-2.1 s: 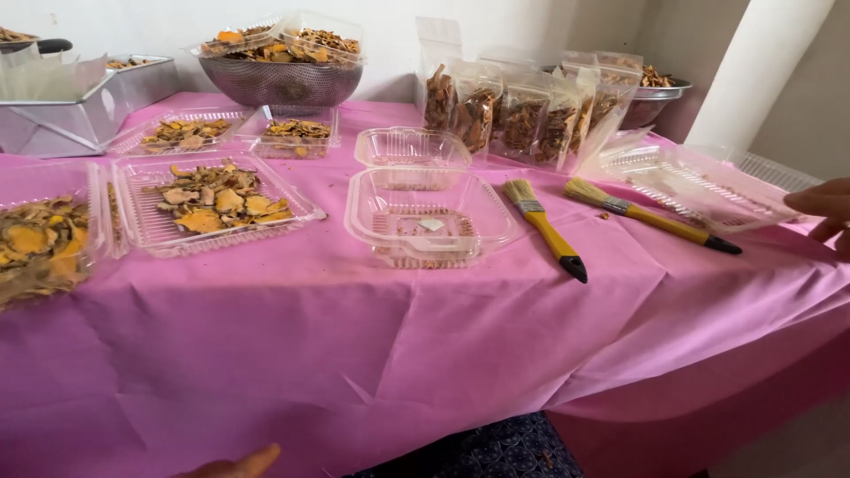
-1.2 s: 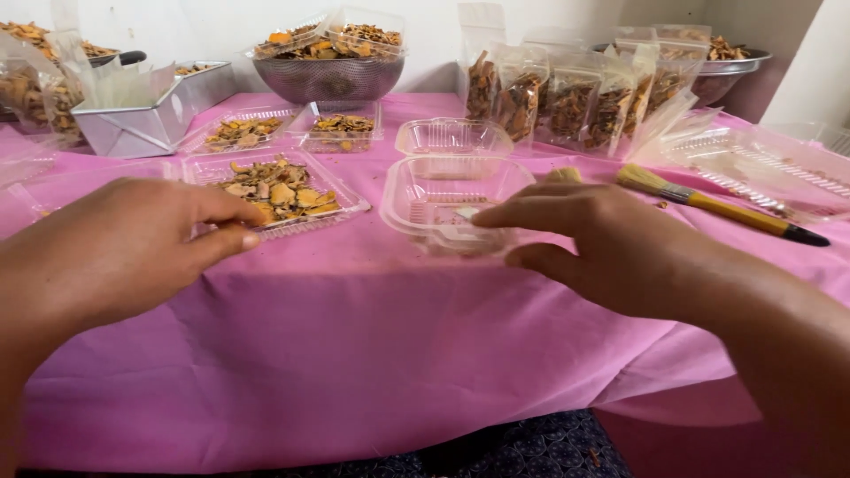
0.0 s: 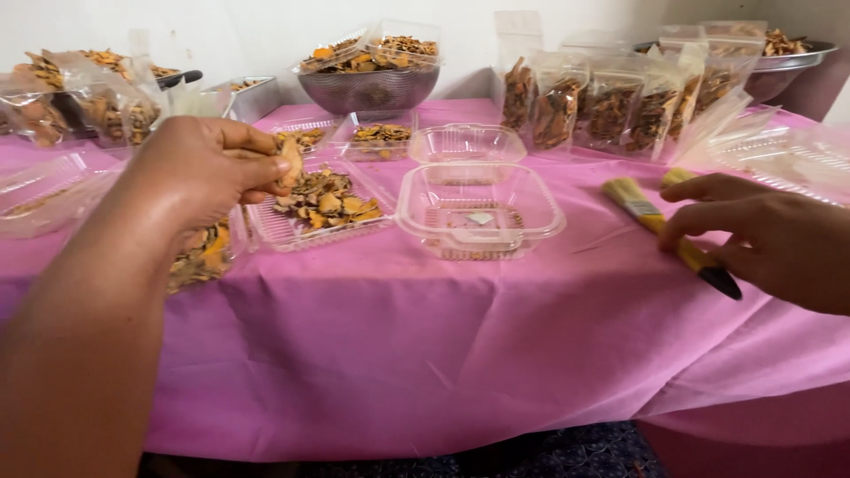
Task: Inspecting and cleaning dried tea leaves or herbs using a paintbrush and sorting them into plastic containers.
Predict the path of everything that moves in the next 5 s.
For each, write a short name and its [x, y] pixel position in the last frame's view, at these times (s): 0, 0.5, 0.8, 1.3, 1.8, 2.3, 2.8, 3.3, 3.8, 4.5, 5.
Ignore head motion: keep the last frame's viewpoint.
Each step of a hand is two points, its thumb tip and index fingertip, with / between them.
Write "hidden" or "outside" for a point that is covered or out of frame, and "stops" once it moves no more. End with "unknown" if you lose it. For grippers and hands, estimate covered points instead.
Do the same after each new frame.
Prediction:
yellow-handled paintbrush: [668, 235] [713, 215] outside [492, 13] [551, 20] [764, 14] [822, 45] [821, 69] [776, 85] [612, 53] [664, 47]
tan dried herb slice: [290, 165] [287, 148] [315, 125] [347, 152] [358, 127] [470, 142] [495, 212] stops
orange oval dried herb slice: hidden hidden hidden hidden hidden hidden hidden [360, 199] [320, 155] [365, 163] [397, 176]
left hand: [282, 174]/[279, 155] [289, 158]/[280, 150] [315, 139]/[319, 129] [341, 142]/[345, 123] [365, 145]/[366, 125] [454, 137]/[469, 132] [352, 173]/[377, 168] [364, 205]/[356, 207] [308, 158]/[313, 157] [377, 167]/[382, 142] [389, 154]/[402, 160]
right hand: [698, 247]/[660, 255] [700, 198]/[694, 205] outside/[777, 48] [502, 1]/[497, 17] outside outside outside/[828, 23] outside [821, 50]/[826, 33] outside [682, 8]/[673, 36]

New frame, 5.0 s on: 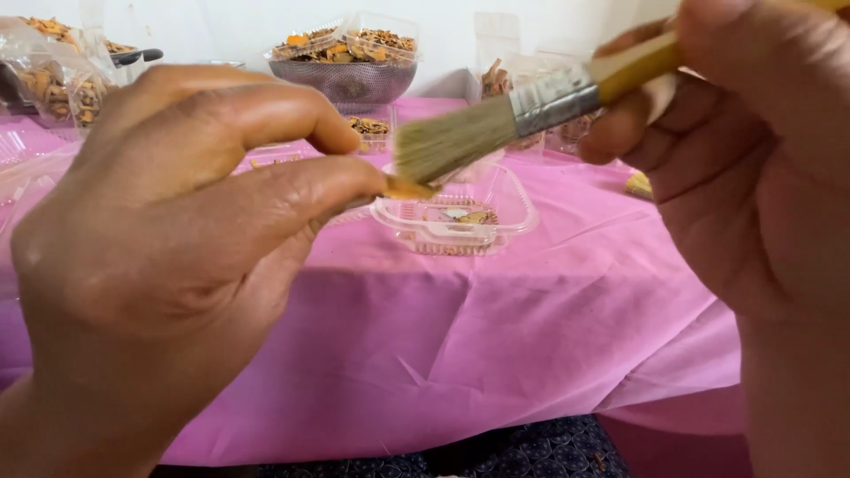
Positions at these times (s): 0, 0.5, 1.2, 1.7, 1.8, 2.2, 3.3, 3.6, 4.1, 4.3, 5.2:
yellow-handled paintbrush: [651, 64] [745, 123] [658, 128] [668, 117] [652, 78] [619, 81] [659, 74] [732, 98] [759, 109] [754, 117] [662, 43]
orange oval dried herb slice: hidden [460, 166] [459, 212] [459, 212] [459, 212] [459, 212] [459, 212] [459, 212] hidden hidden hidden
small brown dried herb slice: hidden hidden [301, 201] [309, 147] [372, 153] [406, 164] [459, 183] [490, 147] [462, 215] [462, 215] hidden
curled yellow dried herb slice: hidden hidden hidden hidden hidden hidden hidden hidden hidden [314, 176] [415, 144]
left hand: [373, 157]/[388, 163] [443, 177]/[431, 172] [296, 213]/[295, 204] [310, 139]/[306, 143] [368, 143]/[375, 151] [385, 155]/[387, 140] [448, 125]/[454, 135] [492, 148]/[482, 139] [299, 176]/[343, 155] [312, 208]/[301, 203] [398, 138]/[401, 155]
right hand: [670, 26]/[659, 53] [787, 89]/[776, 99] [625, 128]/[647, 123] [673, 90]/[696, 94] [682, 50]/[713, 58] [632, 62]/[668, 50] [721, 7]/[688, 45] [786, 36]/[753, 71] [829, 61]/[780, 76] [821, 64]/[775, 96] [734, 8]/[654, 27]

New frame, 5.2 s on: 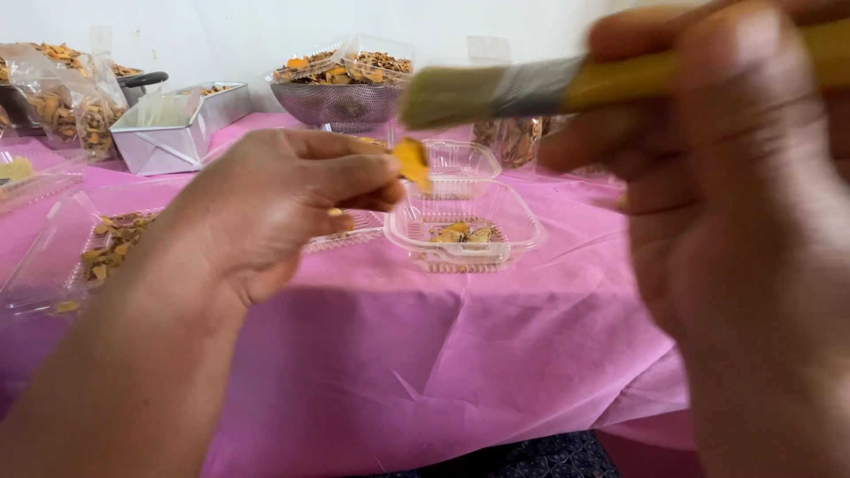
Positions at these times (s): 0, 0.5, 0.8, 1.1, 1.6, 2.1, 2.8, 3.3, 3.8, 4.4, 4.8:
yellow-handled paintbrush: [637, 74] [619, 128] [620, 125] [617, 151] [760, 134] [738, 142] [734, 140] [747, 144] [622, 133] [629, 103] [645, 92]
curled yellow dried herb slice: [412, 162] [410, 159] [434, 205] [452, 222] [452, 220] [459, 218] stops
thin orange dried herb slice: hidden hidden hidden hidden hidden hidden hidden [324, 218] [355, 178] [409, 181] [420, 192]
left hand: [394, 157]/[397, 174] [396, 170]/[405, 153] [417, 192]/[420, 195] [412, 192]/[434, 212] [430, 195]/[435, 195] [304, 221]/[331, 134] [290, 209]/[307, 215] [296, 223]/[328, 230] [339, 193]/[341, 200] [386, 182]/[396, 167] [387, 159]/[394, 188]
right hand: [699, 46]/[631, 58] [624, 83]/[634, 95] [655, 72]/[641, 115] [652, 97]/[656, 127] [823, 102]/[768, 110] [789, 109]/[755, 116] [789, 97]/[753, 116] [801, 111]/[771, 113] [646, 88]/[664, 97] [656, 57]/[663, 80] [663, 51]/[662, 103]

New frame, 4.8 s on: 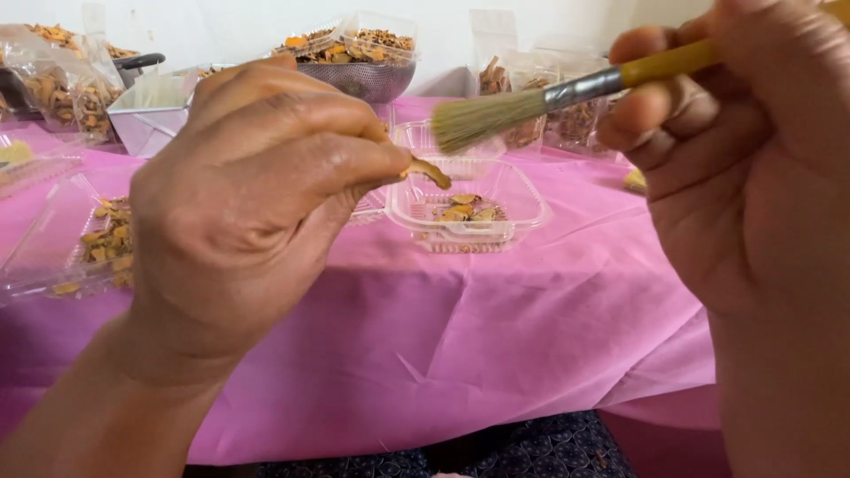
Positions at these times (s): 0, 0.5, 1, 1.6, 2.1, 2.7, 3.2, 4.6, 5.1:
yellow-handled paintbrush: [667, 64] [723, 105] [729, 121] [739, 121] [735, 122] [628, 82] [593, 121] [702, 121] [769, 116]
thin orange dried herb slice: [429, 173] [459, 169] [476, 207] hidden hidden hidden hidden hidden hidden
large round dried herb slice: hidden hidden hidden [290, 178] [299, 146] [439, 146] [457, 119] [453, 165] [446, 213]
left hand: [393, 139]/[401, 169] [454, 178]/[427, 174] [281, 182]/[303, 189] [280, 177]/[296, 171] [295, 148]/[292, 141] [427, 152]/[432, 138] [462, 130]/[457, 115] [432, 147]/[444, 166] [364, 153]/[362, 150]
right hand: [688, 18]/[686, 75] [785, 53]/[779, 84] [782, 74]/[777, 94] [792, 77]/[790, 104] [788, 80]/[786, 108] [651, 34]/[658, 56] [574, 104]/[587, 67] [712, 83]/[701, 95] [824, 86]/[772, 97]

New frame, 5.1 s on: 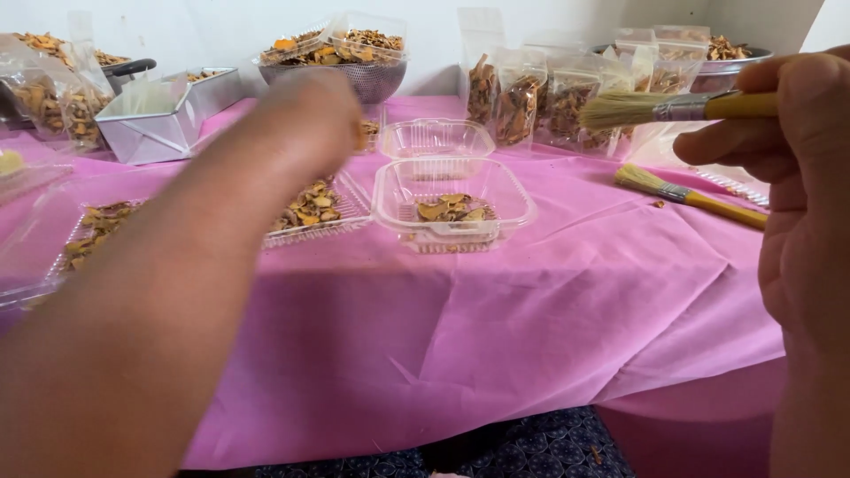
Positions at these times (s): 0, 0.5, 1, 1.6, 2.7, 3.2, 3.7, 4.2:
yellow-handled paintbrush: [750, 105] [722, 123] [720, 128] [711, 132] [617, 71] [661, 103] [717, 109] [705, 117]
dark brown dried herb slice: hidden hidden [297, 186] [280, 134] [378, 155] [442, 172] [455, 205] [455, 205]
left hand: [349, 151]/[348, 149] [276, 196]/[289, 196] [292, 202]/[291, 191] [279, 150]/[274, 141] [379, 163]/[390, 151] [434, 172]/[437, 171] [296, 156]/[324, 148] [241, 174]/[240, 172]
right hand: [804, 73]/[754, 85] [775, 88]/[737, 105] [767, 93]/[733, 109] [756, 99]/[731, 110] [680, 1]/[627, 47] [692, 64]/[663, 83] [768, 75]/[742, 87] [755, 77]/[722, 85]

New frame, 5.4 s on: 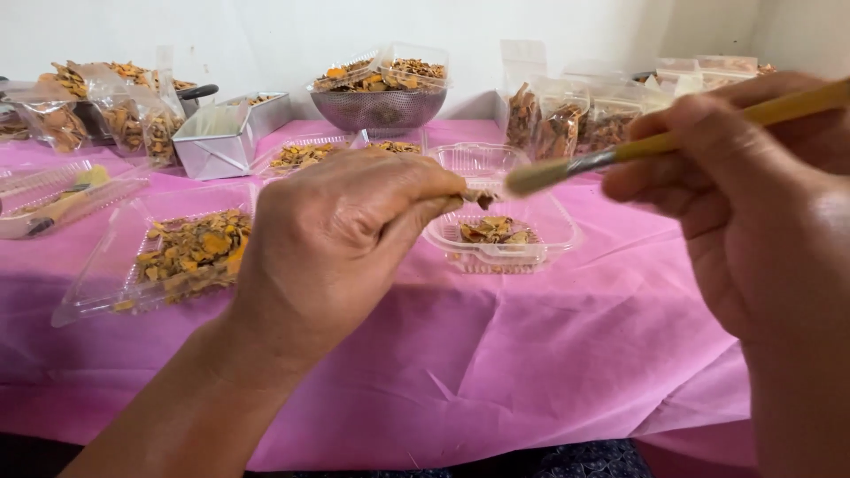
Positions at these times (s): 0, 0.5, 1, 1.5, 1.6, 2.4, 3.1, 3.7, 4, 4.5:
yellow-handled paintbrush: [664, 142] [747, 136] [799, 141] [794, 147] [795, 148] [802, 151] [805, 153] [817, 153] [808, 159] [679, 186]
small dark dried herb slice: [479, 198] [497, 148] [495, 226] hidden hidden hidden hidden hidden hidden hidden
small orange dried herb slice: hidden hidden hidden hidden hidden [366, 228] [347, 200] [338, 171] [347, 180] hidden
left hand: [452, 204]/[461, 186] [472, 146]/[472, 160] [350, 179]/[355, 176] [359, 220]/[377, 227] [366, 224]/[370, 229] [365, 243]/[362, 230] [339, 200]/[346, 203] [323, 177]/[330, 193] [341, 185]/[342, 188] [474, 208]/[501, 220]
right hand: [692, 100]/[678, 120] [788, 96]/[755, 117] outside/[794, 115] outside/[795, 125] [848, 117]/[793, 126] [845, 107]/[833, 137] [836, 112]/[827, 137] [845, 115]/[839, 136] [841, 119]/[840, 139] [710, 152]/[706, 152]

